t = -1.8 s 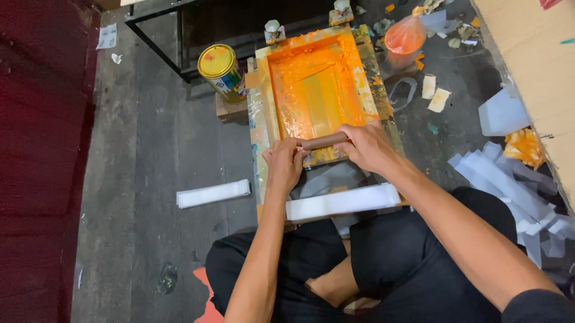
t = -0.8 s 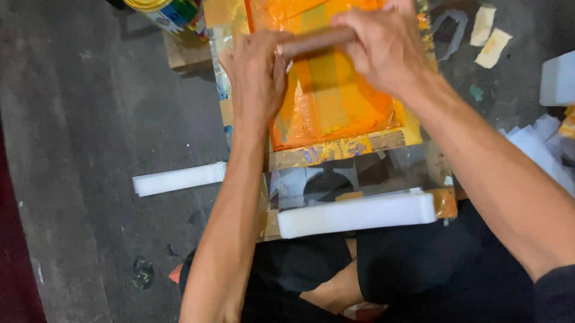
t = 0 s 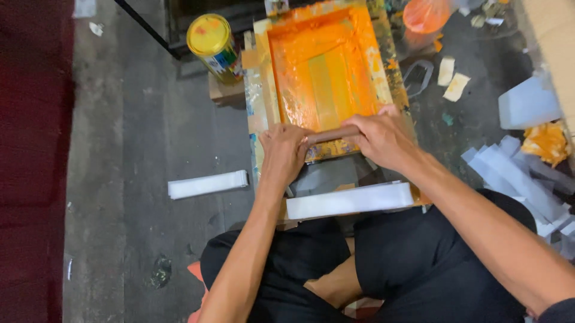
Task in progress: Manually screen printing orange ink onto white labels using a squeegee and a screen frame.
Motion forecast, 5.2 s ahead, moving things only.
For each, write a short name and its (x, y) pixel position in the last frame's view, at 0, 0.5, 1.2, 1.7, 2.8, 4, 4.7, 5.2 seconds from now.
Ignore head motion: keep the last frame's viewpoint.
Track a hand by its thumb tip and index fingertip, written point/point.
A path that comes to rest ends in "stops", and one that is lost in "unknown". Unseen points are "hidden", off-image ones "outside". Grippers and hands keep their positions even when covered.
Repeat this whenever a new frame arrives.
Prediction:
brown wooden squeegee: (332, 135) (333, 137) (388, 87) (388, 101) (380, 94) stops
wooden screen frame with orange ink: (323, 79) (329, 86) (324, 79) (331, 86) (332, 60) (326, 77) stops
white translucent label strip: hidden hidden hidden hidden (319, 156) (224, 180) (203, 176) (212, 176)
left hand: (308, 144)/(314, 136) (313, 151)/(316, 147) (307, 132)/(283, 114) (311, 151)/(282, 128) (284, 120)/(234, 90) (208, 182)/(202, 193) (179, 177)/(165, 168) (198, 190)/(197, 174)
right hand: (356, 135)/(349, 129) (349, 142)/(351, 141) (380, 108)/(398, 103) (385, 122)/(408, 104) (353, 170)/(345, 157) (262, 172)/(247, 154) (235, 165)/(242, 154) (244, 170)/(242, 165)

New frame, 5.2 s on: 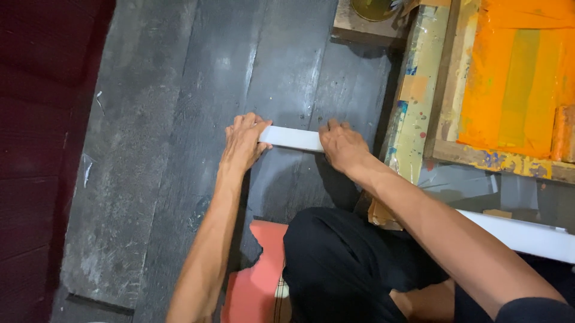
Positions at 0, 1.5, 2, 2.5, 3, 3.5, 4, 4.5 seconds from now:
white translucent label strip: (293, 138) (311, 164) stops
white translucent label strip: hidden (510, 250) (552, 274) outside outside (528, 269) (548, 280) outside
left hand: (266, 147)/(271, 127) (496, 249)/(500, 237) (513, 256)/(508, 248) (519, 279)/(511, 272) (489, 248)/(500, 249) (424, 235)/(429, 237) (431, 250)/(456, 243) (523, 304)/(514, 299)
right hand: (332, 145)/(331, 138) (522, 253)/(529, 232) outside outside outside outside outside outside

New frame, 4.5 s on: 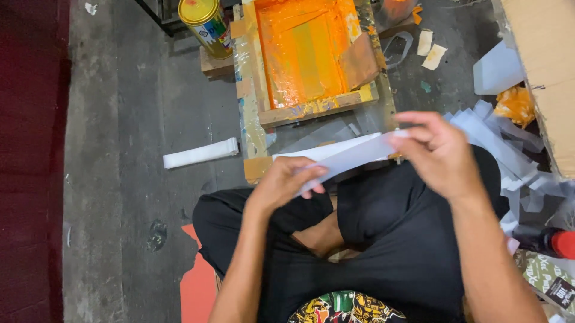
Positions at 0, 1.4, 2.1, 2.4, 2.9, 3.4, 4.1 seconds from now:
wooden screen frame with orange ink: (308, 49) (314, 13) (314, 15) (314, 15) (315, 16) (315, 51) (311, 54)
white translucent label strip: (349, 158) (313, 86) (312, 78) (312, 78) (313, 78) (321, 115) hidden
stack of white label strips: (318, 151) (318, 151) (318, 151) (318, 151) (318, 151) (330, 162) (332, 164)
left hand: (321, 172)/(326, 175) (249, 58)/(236, 49) (252, 60)/(240, 54) (253, 58)/(241, 53) (253, 56)/(242, 50) (274, 121)/(256, 106) (316, 189)/(305, 150)
right hand: (397, 146)/(399, 120) (330, 133)/(325, 127) (325, 126)/(322, 109) (324, 126)/(323, 109) (324, 126)/(323, 108) (373, 141)/(360, 133) (362, 172)/(347, 149)

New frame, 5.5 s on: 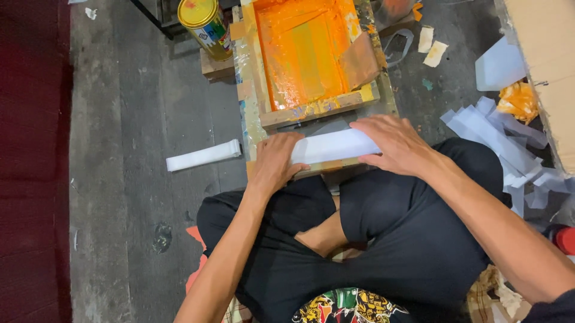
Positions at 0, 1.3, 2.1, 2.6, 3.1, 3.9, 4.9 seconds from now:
brown wooden squeegee: (359, 61) (306, 2) (308, 80) (316, 94) (314, 97) (290, 9) (314, 104)
wooden screen frame with orange ink: (308, 50) (308, 50) (308, 41) (312, 50) (311, 50) (302, 38) (309, 53)
stack of white label strips: (334, 146) (333, 160) stops
left hand: (308, 168)/(303, 136) (278, 40)/(268, 14) (296, 100)/(301, 88) (304, 107)/(301, 104) (302, 110)/(300, 103) (274, 24)/(277, 10) (297, 116)/(300, 110)
right hand: (362, 157)/(352, 125) (313, 15)/(309, 2) (320, 90)/(314, 78) (323, 101)/(327, 89) (325, 105)/(326, 92) (310, 18)/(302, 5) (332, 107)/(326, 99)

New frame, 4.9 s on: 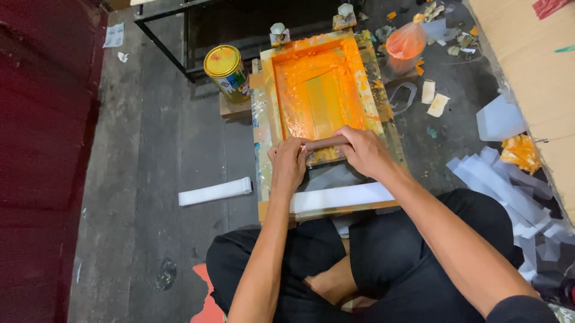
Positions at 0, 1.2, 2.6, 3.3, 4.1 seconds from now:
brown wooden squeegee: (326, 143) (311, 90) (322, 143) (315, 138) (309, 75)
wooden screen frame with orange ink: (321, 96) (315, 91) (319, 94) (309, 91) (316, 98)
left hand: (308, 152)/(311, 147) (290, 96)/(296, 86) (303, 150)/(309, 142) (297, 147)/(302, 139) (288, 80)/(290, 71)
right hand: (342, 146)/(337, 138) (327, 91)/(318, 84) (335, 145)/(332, 139) (328, 140)/(326, 135) unknown

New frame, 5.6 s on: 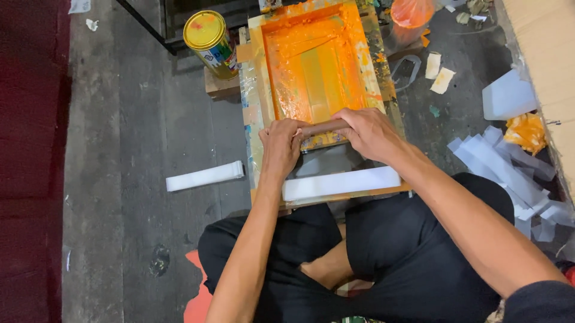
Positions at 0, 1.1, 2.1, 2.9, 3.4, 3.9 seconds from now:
brown wooden squeegee: (324, 127) (303, 47) (324, 129) (322, 107) (304, 43) (314, 104)
left hand: (304, 137)/(310, 129) (280, 55)/(286, 40) (303, 140)/(310, 132) (300, 116)/(307, 106) (286, 52)/(287, 40) (292, 110)/(299, 99)
right hand: (341, 127)/(337, 125) (320, 48)/(312, 35) (339, 131)/(341, 131) (339, 109)/(333, 102) (320, 45)/(311, 35) (335, 96)/(318, 93)

